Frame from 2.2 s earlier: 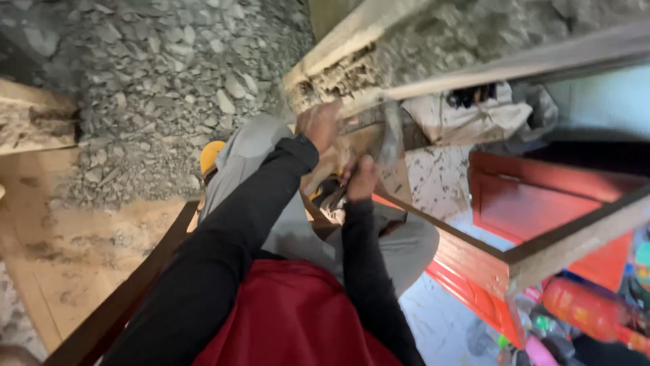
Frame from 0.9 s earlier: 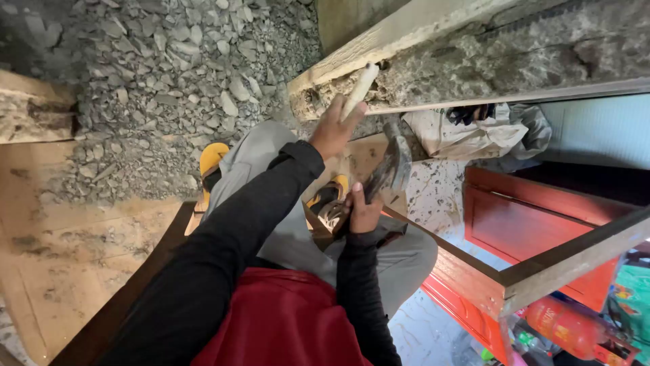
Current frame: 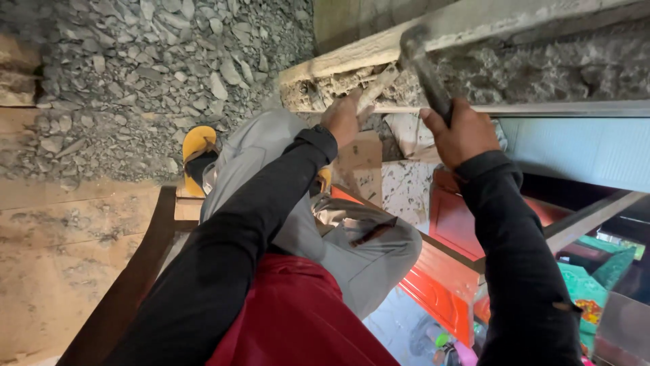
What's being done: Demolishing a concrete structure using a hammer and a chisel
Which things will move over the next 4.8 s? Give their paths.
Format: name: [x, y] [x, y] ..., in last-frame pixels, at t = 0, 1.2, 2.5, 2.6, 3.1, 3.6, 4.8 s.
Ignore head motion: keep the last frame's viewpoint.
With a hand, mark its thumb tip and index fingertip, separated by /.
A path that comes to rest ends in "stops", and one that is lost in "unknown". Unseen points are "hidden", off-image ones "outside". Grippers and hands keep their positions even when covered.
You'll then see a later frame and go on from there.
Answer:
claw hammer with dark handle: [431, 83] [417, 100] [423, 107] [423, 103] [399, 157] [363, 210] [360, 214]
chisel with cream plastic holder: [374, 89] [373, 94] [376, 97] [378, 95] [358, 99] [368, 89] [312, 165]
left hand: [370, 106]/[361, 93] [368, 110]/[360, 93] [368, 114]/[359, 102] [377, 112]/[361, 114] [348, 114]/[339, 107] [364, 108]/[355, 86] [309, 181]/[300, 169]
right hand: [422, 109]/[453, 111] [413, 130]/[445, 130] [415, 132]/[445, 133] [418, 132]/[450, 133] [405, 165]/[419, 172] [363, 203]/[365, 211] [364, 201]/[361, 204]

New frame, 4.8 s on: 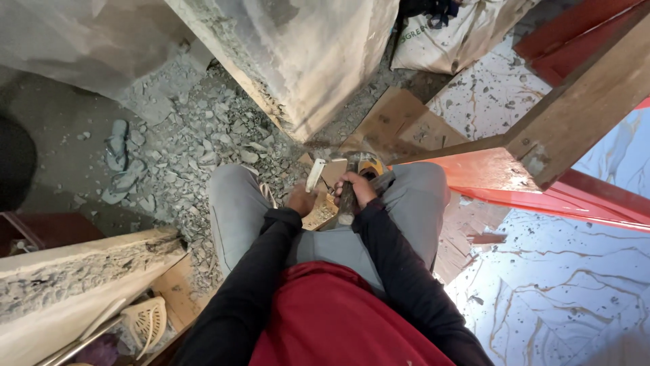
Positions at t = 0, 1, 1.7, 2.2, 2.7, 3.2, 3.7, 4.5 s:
claw hammer with dark handle: [349, 189] [346, 177] [359, 139] [317, 151] [310, 150] [298, 153] [309, 148] [301, 127]
chisel with cream plastic holder: [314, 176] [310, 161] [241, 125] [248, 106] [259, 106] [263, 102] [256, 107] [270, 99]
left hand: [318, 190]/[310, 187] [308, 177]/[302, 175] [251, 139]/[245, 130] [250, 123]/[248, 114] [262, 123]/[254, 110] [267, 122]/[255, 109] [255, 125]/[246, 107] [270, 121]/[270, 109]
right hand: [342, 177]/[342, 181] [340, 171]/[337, 184] [344, 173]/[347, 168] [302, 172]/[311, 178] [297, 176]/[307, 178] [295, 167]/[295, 180] [296, 152]/[295, 162] [303, 144]/[306, 164]

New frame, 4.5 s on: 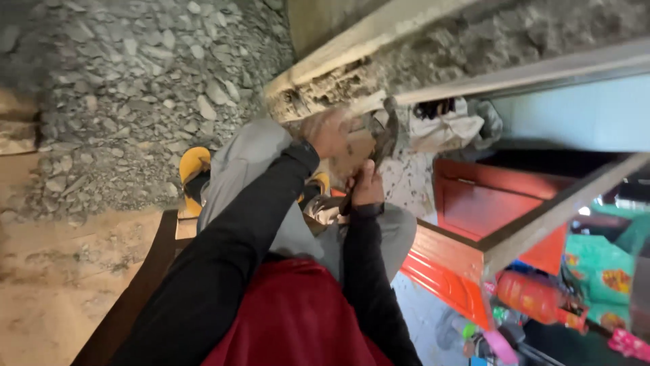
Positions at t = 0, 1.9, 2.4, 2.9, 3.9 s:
claw hammer with dark handle: [377, 153] [389, 159] [400, 187] [376, 153] [396, 183]
right hand: [369, 167]/[354, 182] [376, 169]/[358, 186] [381, 178]/[366, 182] [374, 165]/[356, 182] [387, 194]/[359, 191]

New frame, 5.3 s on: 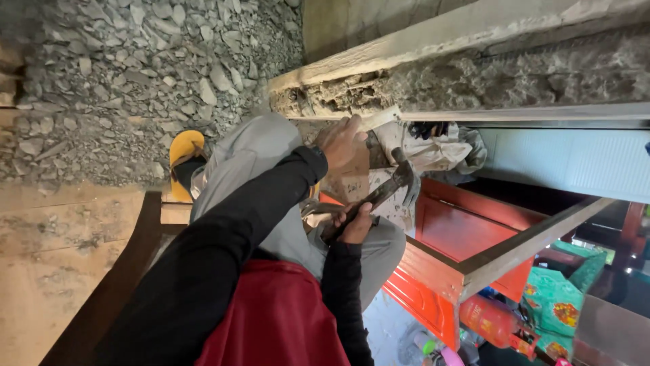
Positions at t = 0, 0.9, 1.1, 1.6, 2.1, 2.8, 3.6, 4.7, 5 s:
claw hammer with dark handle: [381, 193] [361, 177] [351, 172] [354, 165] [360, 177] [354, 160] [367, 168] [436, 181] [461, 156]
chisel with cream plastic holder: [376, 120] [357, 109] [355, 108] [363, 110] [361, 108] [360, 109] [363, 107] [368, 91] [374, 96]
left hand: [364, 133]/[359, 121] [349, 121]/[346, 104] [351, 122]/[343, 108] [363, 118]/[349, 114] [362, 119]/[342, 113] [358, 116]/[344, 115] [360, 119]/[347, 113] [366, 108]/[360, 100] [364, 109]/[355, 99]
right hand: [372, 203]/[347, 210] [341, 170]/[342, 175] [340, 167]/[338, 172] [345, 164]/[340, 164] [353, 173]/[350, 182] [345, 162]/[342, 177] [355, 172]/[355, 185] [399, 193]/[405, 194] [429, 180]/[446, 193]

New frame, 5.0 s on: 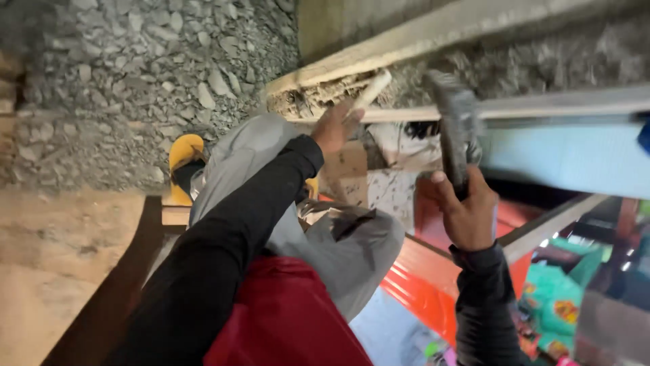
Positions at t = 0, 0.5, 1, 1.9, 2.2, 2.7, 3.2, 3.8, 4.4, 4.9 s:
claw hammer with dark handle: [455, 147] [407, 98] [406, 94] [400, 111] [405, 101] [442, 94] [426, 94] [418, 103] [397, 111] [413, 111]
chisel with cream plastic holder: [369, 94] [367, 97] [370, 95] [361, 105] [358, 98] [367, 90] [371, 94] [364, 97] [361, 109] [370, 103]
left hand: [359, 106]/[350, 98] [358, 111]/[352, 95] [362, 109]/[356, 94] [355, 114]/[351, 100] [355, 111]/[348, 98] [361, 110]/[351, 95] [357, 112]/[353, 99] [356, 117]/[352, 117] [362, 120]/[354, 106] [362, 123]/[355, 106]
right hand: [425, 172]/[442, 184] [406, 119]/[441, 119] [403, 123]/[442, 119] [405, 132]/[439, 135] [408, 131]/[442, 135] [437, 128]/[473, 134] [427, 126]/[461, 128] [423, 135]/[455, 139] [404, 138]/[440, 134] [414, 140]/[449, 136]

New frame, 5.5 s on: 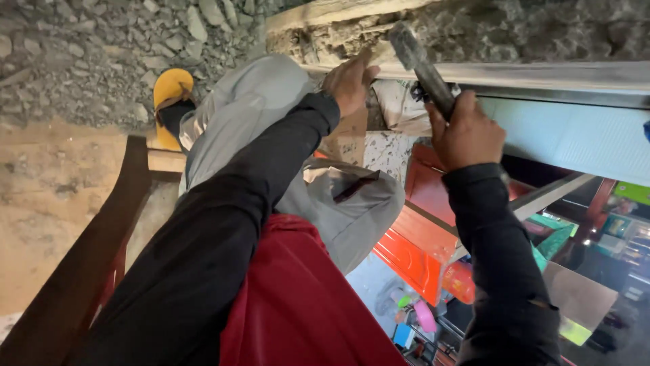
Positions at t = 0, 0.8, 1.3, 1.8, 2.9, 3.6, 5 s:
claw hammer with dark handle: [431, 79] [361, 154] [379, 150] [357, 154] [399, 132] [404, 127] [378, 102]
chisel with cream plastic holder: [378, 55] [395, 64] [390, 92] [353, 87] [403, 60] [384, 43] [387, 32]
left hand: [373, 72]/[372, 50] [378, 74]/[374, 49] [382, 102]/[379, 82] [350, 103]/[340, 86] [402, 72]/[379, 55] [368, 45]/[365, 32] [377, 38]/[369, 18]
right hand: [433, 106]/[465, 110] [355, 150]/[357, 156] [368, 139]/[363, 152] [358, 138]/[358, 146] [383, 133]/[373, 148] [397, 121]/[390, 152] [368, 115]/[364, 125]

